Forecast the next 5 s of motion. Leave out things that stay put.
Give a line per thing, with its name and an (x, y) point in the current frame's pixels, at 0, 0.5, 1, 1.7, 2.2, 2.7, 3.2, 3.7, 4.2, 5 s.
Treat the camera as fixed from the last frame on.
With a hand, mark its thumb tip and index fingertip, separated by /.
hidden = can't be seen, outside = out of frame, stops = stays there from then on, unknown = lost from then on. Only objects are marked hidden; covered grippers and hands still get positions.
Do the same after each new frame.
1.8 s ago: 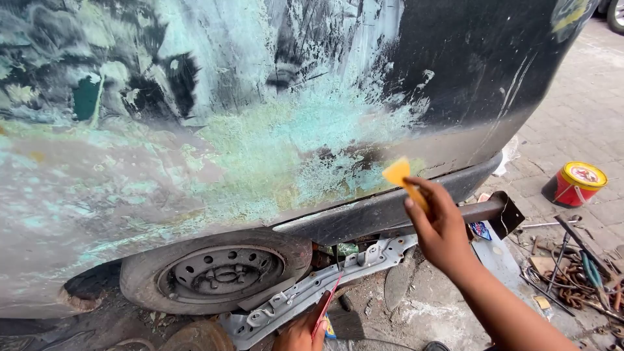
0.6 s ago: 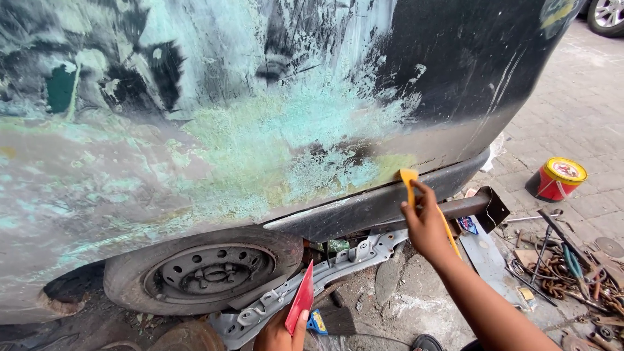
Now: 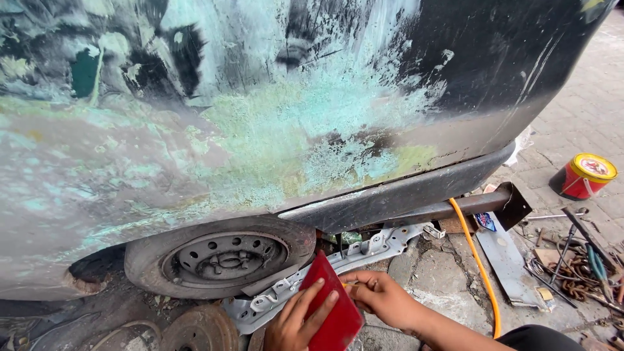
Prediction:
yellow plastic scraper: (347, 286) (336, 265) (346, 280) (330, 282) (344, 284) (350, 276) (327, 288) (341, 278) (330, 287) (336, 286)
red plastic spreader board: (330, 304) (310, 299) (291, 310) (301, 300) (320, 304) (324, 292) (299, 293) (315, 292) (313, 306) (317, 306)
left hand: outside/(333, 290) (315, 310)/(307, 297) (296, 313)/(304, 286) (307, 312)/(306, 315) (320, 308)/(327, 279) (319, 309)/(320, 275) (304, 302)/(307, 317) (314, 312)/(311, 291) (315, 309)/(314, 326) (322, 321)/(316, 301)
right hand: (344, 288)/(331, 288) (360, 285)/(344, 262) (356, 288)/(346, 285) (357, 305)/(339, 280) (355, 289)/(346, 289) (364, 283)/(351, 279) (352, 316)/(336, 287) (359, 288)/(342, 281) (356, 311)/(337, 288) (351, 292)/(346, 298)

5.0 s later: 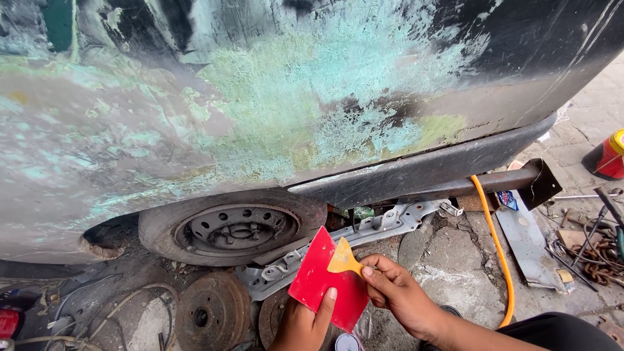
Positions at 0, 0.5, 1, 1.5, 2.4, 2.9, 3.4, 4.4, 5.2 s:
yellow plastic scraper: (349, 261) (359, 248) (357, 249) (357, 250) (361, 241) (356, 246) (353, 249) (362, 240) (347, 255)
red plastic spreader board: (330, 281) (335, 283) (340, 286) (339, 284) (342, 286) (331, 281) (335, 282) (326, 274) (323, 278)
left hand: (334, 296)/(328, 276) (341, 298)/(335, 286) (344, 301)/(339, 286) (346, 300)/(339, 299) (347, 300)/(335, 311) (337, 295)/(328, 286) (340, 297)/(332, 285) (334, 291)/(328, 297) (325, 286)/(315, 290)
right hand: (365, 268)/(359, 274) (379, 258)/(377, 271) (374, 261)/(371, 272) (373, 262)/(372, 275) (376, 255)/(378, 267) (373, 257)/(374, 271) (370, 260)/(372, 275) (379, 255)/(365, 249) (374, 278)/(355, 253)

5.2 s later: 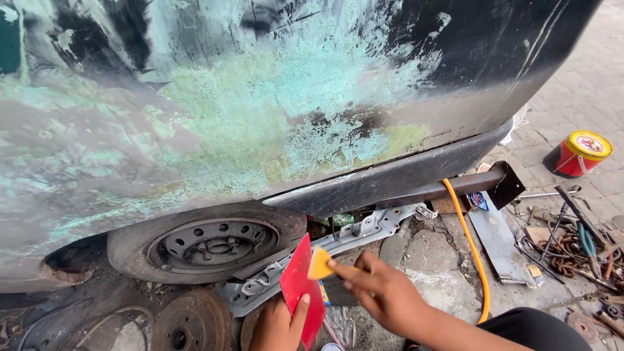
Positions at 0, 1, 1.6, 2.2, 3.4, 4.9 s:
yellow plastic scraper: (323, 265) (315, 168) (361, 153) (334, 261) (330, 271) (328, 285)
red plastic spreader board: (302, 290) (299, 278) (296, 275) (287, 282) (308, 297) (304, 283)
left hand: (304, 298)/(295, 302) (301, 286)/(296, 286) (301, 285)/(295, 295) (292, 286)/(296, 254) (310, 310)/(306, 270) (313, 313)/(314, 312)
right hand: (350, 287)/(331, 263) (338, 200)/(319, 176) (379, 186)/(364, 157) (351, 266)/(331, 253) (341, 280)/(325, 274) (337, 291)/(327, 295)

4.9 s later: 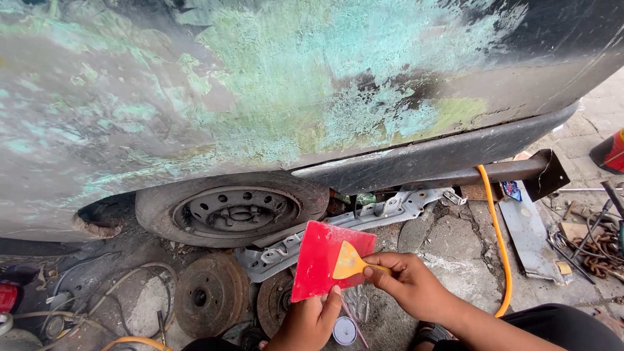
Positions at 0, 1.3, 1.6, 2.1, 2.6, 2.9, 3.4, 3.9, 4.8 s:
yellow plastic scraper: (355, 264) (352, 262) (350, 265) (348, 266) (355, 263) (368, 242) (357, 249) (511, 100) (389, 208)
red plastic spreader board: (330, 259) (326, 261) (325, 261) (322, 261) (332, 266) (333, 263) (313, 260) (333, 257) (324, 254)
left hand: (338, 290)/(337, 289) (336, 291)/(331, 300) (335, 289)/(333, 292) (333, 288)/(331, 283) (334, 282)/(337, 276) (325, 280)/(334, 249) (314, 273)/(307, 253) (336, 278)/(322, 290) (331, 263)/(326, 259)
right hand: (365, 272)/(354, 274) (360, 277)/(348, 271) (358, 281)/(346, 271) (357, 283)/(343, 274) (366, 269)/(357, 274) (381, 253)/(369, 250) (368, 259)/(361, 250) (500, 135)/(519, 97) (404, 219)/(388, 205)

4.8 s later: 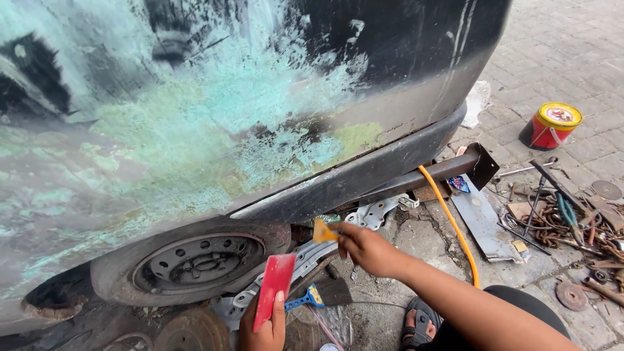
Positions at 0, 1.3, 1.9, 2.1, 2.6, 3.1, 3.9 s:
yellow plastic scraper: (327, 232) (301, 274) (310, 263) (305, 273) (303, 243) (304, 279) (329, 264)
red plastic spreader board: (274, 290) (281, 296) (250, 291) (267, 306) (287, 298) (274, 290) (276, 300)
left hand: (281, 297)/(278, 293) (283, 308)/(278, 275) (256, 307)/(251, 292) (272, 312)/(273, 295) (289, 306)/(284, 326) (280, 307)/(281, 325) (280, 320)/(294, 299)
right hand: (340, 239)/(327, 229) (311, 275)/(302, 274) (340, 271)/(315, 258) (315, 276)/(306, 276) (322, 263)/(309, 236) (315, 282)/(307, 285) (316, 303)/(340, 290)

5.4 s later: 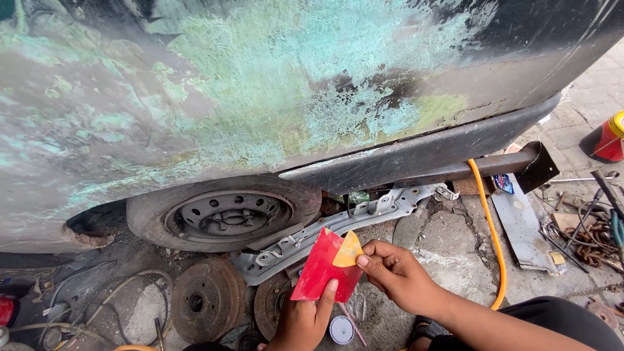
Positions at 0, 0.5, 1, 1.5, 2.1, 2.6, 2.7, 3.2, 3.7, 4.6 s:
yellow plastic scraper: (351, 253) (359, 249) (361, 246) (369, 231) (368, 230) (368, 231) (368, 231) (370, 222) (361, 237) (366, 247)
red plastic spreader board: (328, 269) (342, 273) (342, 271) (341, 272) (346, 270) (344, 267) (344, 267) (365, 281) (337, 270) (311, 268)
left hand: (335, 289)/(330, 278) (351, 293)/(344, 295) (348, 290)/(344, 288) (346, 293)/(339, 273) (348, 290)/(344, 290) (345, 286)/(345, 282) (347, 286)/(344, 280) (360, 297)/(365, 265) (342, 288)/(337, 275) (319, 276)/(317, 255)
right hand: (360, 260)/(364, 270) (367, 258)/(371, 268) (370, 254)/(373, 266) (377, 242)/(377, 251) (375, 240)/(372, 249) (374, 241)/(372, 250) (374, 241)/(372, 250) (376, 232)/(378, 245) (369, 245)/(370, 258) (375, 255)/(374, 249)

